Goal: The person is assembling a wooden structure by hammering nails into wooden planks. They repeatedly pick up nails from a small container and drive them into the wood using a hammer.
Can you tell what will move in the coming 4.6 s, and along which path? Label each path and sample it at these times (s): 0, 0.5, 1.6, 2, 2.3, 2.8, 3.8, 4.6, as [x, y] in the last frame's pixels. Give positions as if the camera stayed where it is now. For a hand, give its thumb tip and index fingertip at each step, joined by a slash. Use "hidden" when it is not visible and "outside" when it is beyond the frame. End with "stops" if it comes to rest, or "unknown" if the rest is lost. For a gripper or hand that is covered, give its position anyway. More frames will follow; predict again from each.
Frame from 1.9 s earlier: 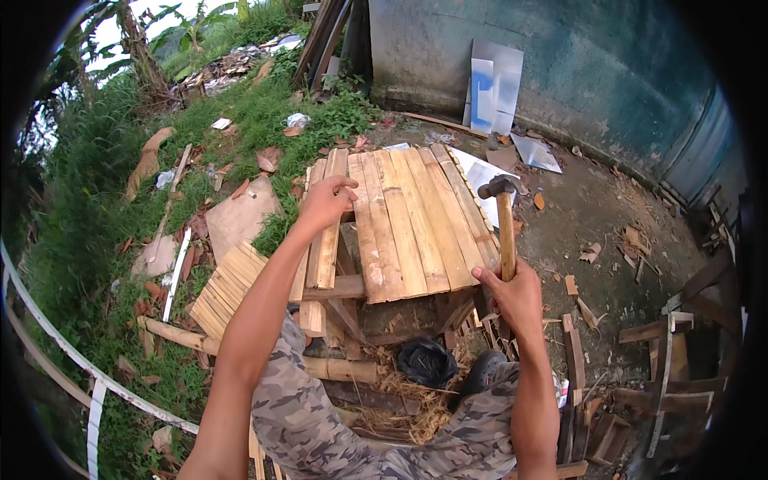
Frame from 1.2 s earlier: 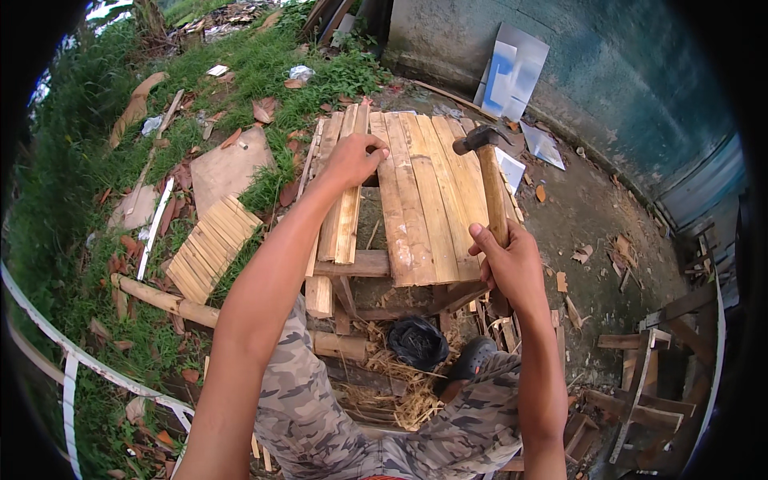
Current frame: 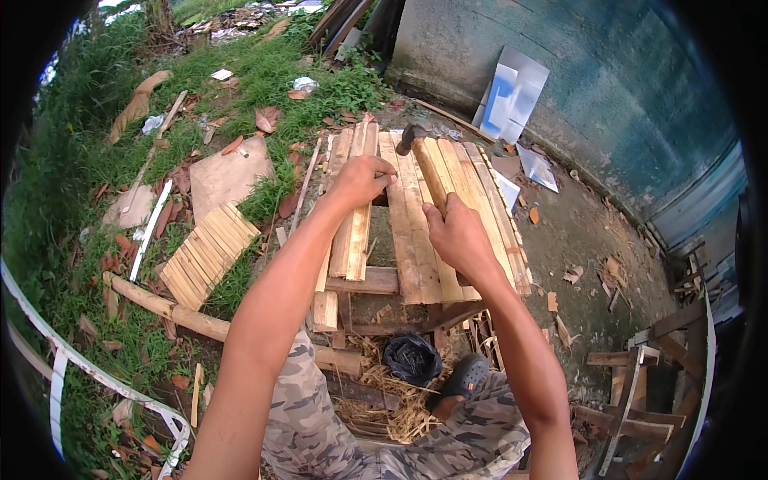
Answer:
claw hammer with wooden handle: [431, 175] [435, 164] [433, 171] [427, 178] [421, 187] [436, 173] [430, 192] [436, 175]
left hand: [393, 180]/[390, 173] [394, 180]/[391, 173] [391, 180]/[390, 173] [401, 207]/[392, 166] [407, 218]/[390, 165] [408, 218]/[391, 163] [409, 218]/[392, 165] [407, 218]/[377, 152]
right hand: [429, 207]/[445, 218] [431, 200]/[445, 210] [428, 202]/[447, 213] [428, 209]/[445, 219] [424, 207]/[442, 216] [432, 203]/[447, 217] [422, 212]/[431, 227] [432, 204]/[446, 220]

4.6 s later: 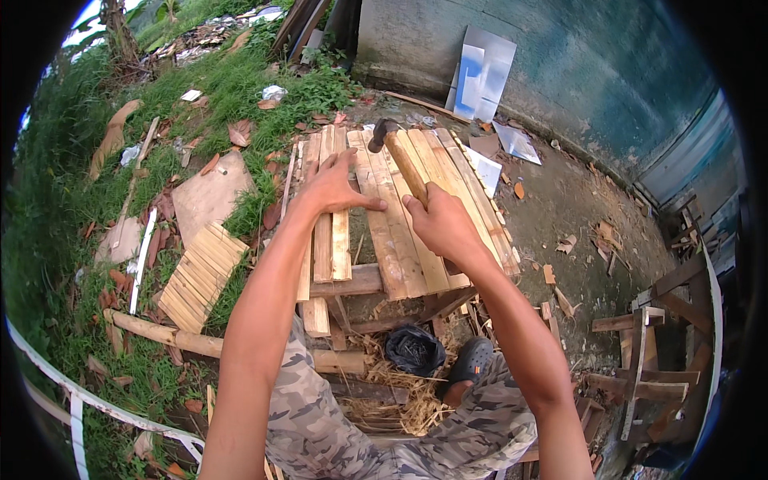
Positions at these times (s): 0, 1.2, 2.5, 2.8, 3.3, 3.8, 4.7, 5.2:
claw hammer with wooden handle: [407, 167] [398, 181] [404, 173] [404, 175] [410, 163] [420, 149] [406, 165] [398, 174]
left hand: [385, 213]/[348, 152] [381, 216]/[347, 161] [371, 221]/[349, 162] stops

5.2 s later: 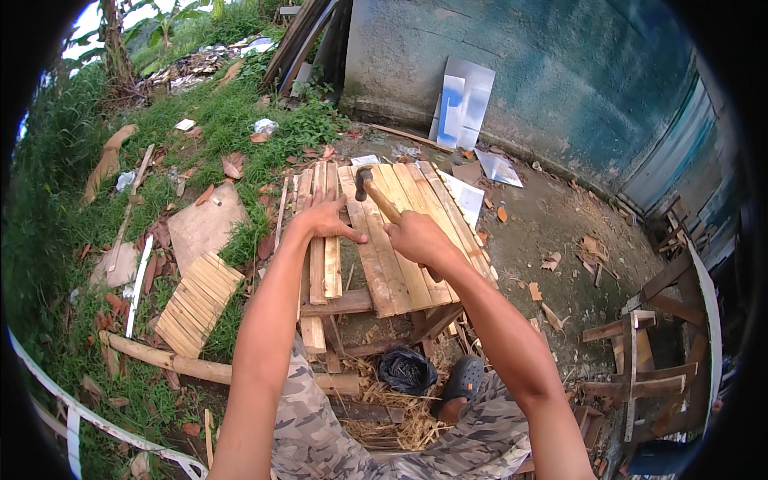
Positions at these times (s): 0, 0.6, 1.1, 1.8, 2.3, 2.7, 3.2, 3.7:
claw hammer with wooden handle: [384, 205] [389, 196] [383, 212] [453, 240] [492, 247] [496, 250] [488, 255] [481, 259]
right hand: [386, 227]/[402, 233] [389, 231]/[405, 236] [388, 243]/[403, 246] [449, 272]/[458, 276] [481, 276]/[476, 288] [484, 278]/[477, 290] [478, 282]/[474, 296] [471, 286]/[467, 296]

